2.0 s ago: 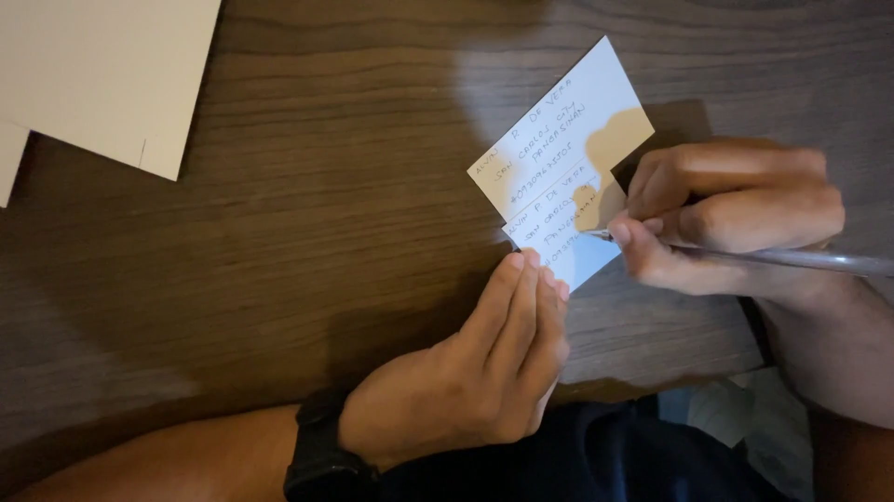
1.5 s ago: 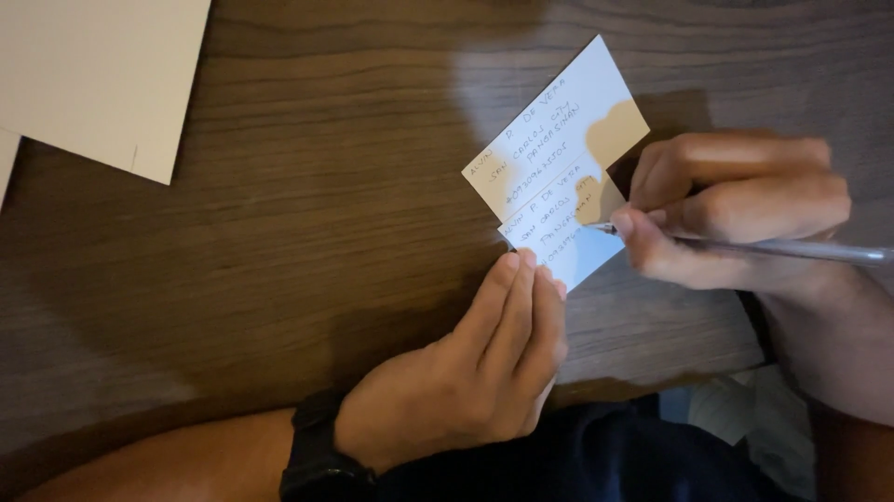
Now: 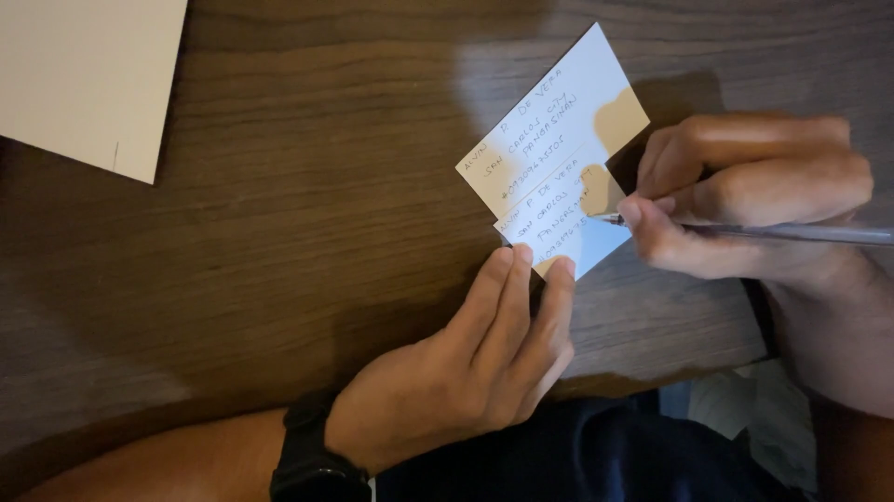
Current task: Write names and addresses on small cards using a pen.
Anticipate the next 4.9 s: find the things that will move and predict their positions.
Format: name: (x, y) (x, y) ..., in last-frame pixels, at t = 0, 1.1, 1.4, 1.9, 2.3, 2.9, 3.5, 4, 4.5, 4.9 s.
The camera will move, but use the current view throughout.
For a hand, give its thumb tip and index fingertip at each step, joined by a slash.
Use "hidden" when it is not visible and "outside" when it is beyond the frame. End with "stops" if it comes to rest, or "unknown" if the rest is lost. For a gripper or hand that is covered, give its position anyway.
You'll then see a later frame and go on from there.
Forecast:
clear ballpoint pen: (747, 230) (752, 216) (751, 218) (818, 171) (633, 268) (624, 331) (684, 405) outside (844, 263) (759, 301)
small white card: (563, 223) (565, 226) (565, 226) (573, 227) (552, 305) (582, 321) (644, 333) outside outside outside
left hand: (574, 329)/(539, 293) (572, 328)/(536, 298) (571, 338)/(536, 297) (573, 360)/(541, 298) (545, 408)/(549, 347) (507, 381)/(496, 312) (494, 372)/(492, 309) (496, 382)/(485, 299) (492, 366)/(478, 286) (509, 407)/(497, 328)
right hand: (613, 214)/(673, 235) (622, 202)/(681, 230) (625, 203)/(703, 230) (678, 160)/(705, 153) (540, 295)/(536, 246) (566, 314)/(576, 302) (684, 368)/(674, 341) outside outside outside

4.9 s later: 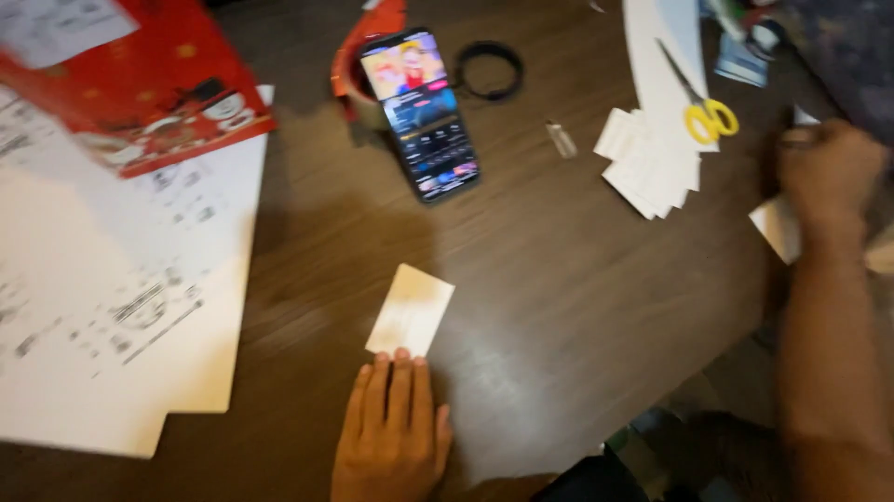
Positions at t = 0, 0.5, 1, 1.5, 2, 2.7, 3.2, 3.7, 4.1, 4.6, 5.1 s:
clear ballpoint pen: (577, 294) (517, 344) (464, 353) (456, 300) (428, 279) (413, 284) (401, 289) stops
small white card: (807, 125) (444, 287) (384, 325) (368, 327) (377, 323) (361, 312) (356, 310) (361, 306) stops
left hand: (444, 406)/(420, 360) (442, 396)/(417, 347) (407, 399)/(406, 356) (400, 394)/(395, 351) (407, 381)/(405, 348) (390, 366)/(391, 330) (385, 365)/(388, 329) (391, 362)/(391, 328) stops
right hand: (813, 135)/(815, 134) (483, 337)/(479, 305) (433, 370)/(414, 344) (454, 310)/(435, 309) (384, 317)/(399, 302) (369, 320)/(399, 304) (363, 320)/(391, 307) (364, 311)/(391, 301) (366, 308)/(395, 303) stops

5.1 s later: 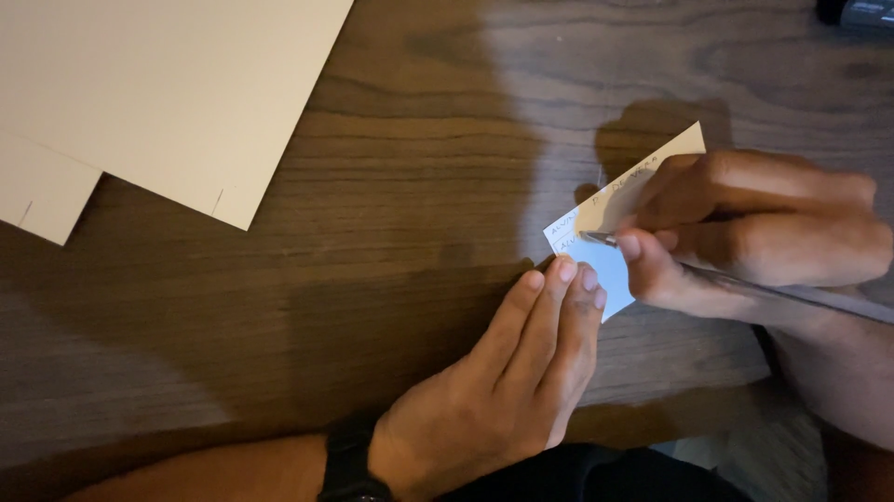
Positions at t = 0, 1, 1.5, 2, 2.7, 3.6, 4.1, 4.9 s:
clear ballpoint pen: (743, 283) (747, 262) (765, 241) (768, 237) (781, 232) (784, 229) (784, 213) (793, 214)
small white card: (616, 252) (618, 248) (622, 248) (624, 249) (630, 248) stops
left hand: (581, 341)/(591, 290) (580, 329)/(592, 288) (597, 359)/(589, 286) stops
right hand: (611, 249)/(660, 269) (636, 230)/(695, 261) (645, 213)/(706, 244) (657, 225)/(695, 230) (671, 211)/(702, 227) (675, 206)/(714, 215) (688, 201)/(711, 198) (691, 193)/(732, 209)

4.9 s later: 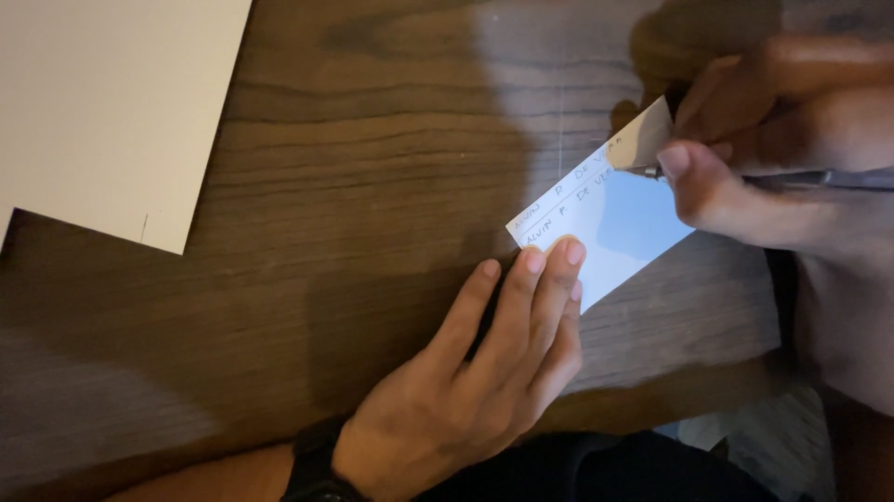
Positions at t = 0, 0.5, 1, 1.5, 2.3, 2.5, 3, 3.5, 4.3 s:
clear ballpoint pen: (775, 179) (784, 151) (750, 264) (733, 280) (694, 341) (682, 331) (682, 329) (677, 326) (694, 319)
small white card: (608, 227) (614, 240) (589, 249) (588, 266) (572, 315) (574, 317) (576, 320) (575, 319) (571, 314)
left hand: (570, 342)/(568, 275) (568, 350)/(571, 279) (553, 368)/(564, 286) (562, 379)/(567, 299) (547, 402)/(555, 345) (551, 392)/(554, 347) (554, 390)/(561, 347) (551, 389)/(560, 347) (547, 378)/(553, 347)
right hand: (664, 162)/(709, 177) (683, 132)/(707, 141) (635, 244)/(664, 249) (578, 254)/(650, 279) (571, 323)/(643, 332) (564, 319)/(643, 330) (563, 312)/(637, 329) (565, 312)/(626, 325) (577, 314)/(635, 323)

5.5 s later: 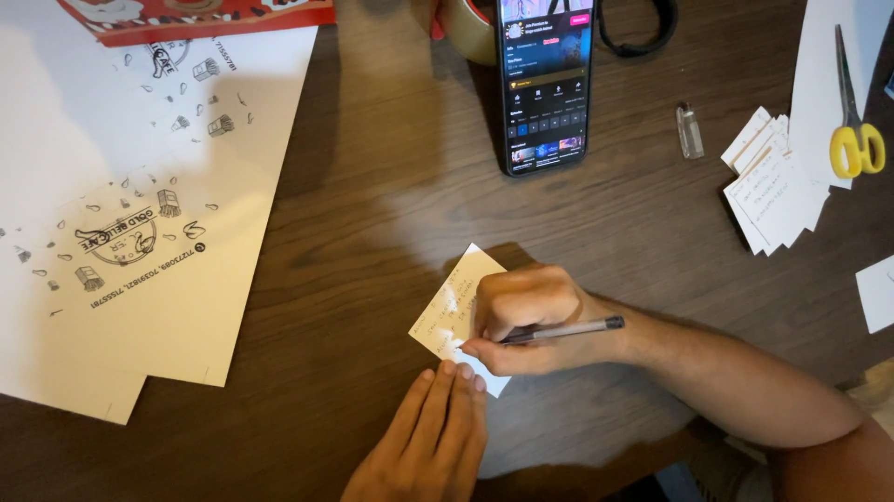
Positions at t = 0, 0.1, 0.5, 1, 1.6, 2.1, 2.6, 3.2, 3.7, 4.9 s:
clear ballpoint pen: (541, 333) (541, 333) (541, 294) (532, 307) (529, 309) (539, 297) (534, 292) (538, 293) (539, 289) (543, 285)
small white card: (483, 353) (483, 352) (474, 336) (458, 333) (457, 323) (460, 322) stops
left hand: (476, 404)/(477, 381) (475, 404)/(478, 381) (465, 419)/(468, 378) (452, 411)/(454, 365) (453, 402)/(453, 359) (453, 404)/(454, 364) (456, 397)/(453, 367) (458, 397)/(455, 364) stops
right hand: (463, 350)/(503, 348) (463, 349)/(503, 346) (472, 306)/(497, 293) (452, 329)/(495, 327) (446, 325)/(488, 327) (458, 306)/(507, 312) (455, 301)/(504, 310) (459, 301)/(506, 307) (460, 300)/(511, 303) (469, 282)/(524, 296)

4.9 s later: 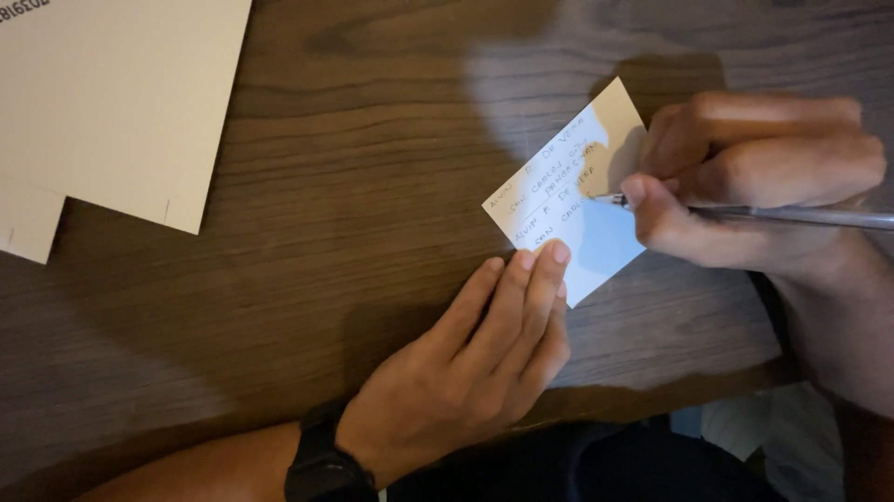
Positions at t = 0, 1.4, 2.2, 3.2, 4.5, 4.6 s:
clear ballpoint pen: (747, 212) (781, 183) (734, 237) (733, 242) (746, 242) (745, 243)
right hand: (614, 183)/(692, 220) (644, 147)/(730, 194) (588, 228)/(655, 245) (590, 234)/(668, 258) (616, 220)/(694, 253) (616, 223)/(691, 254)

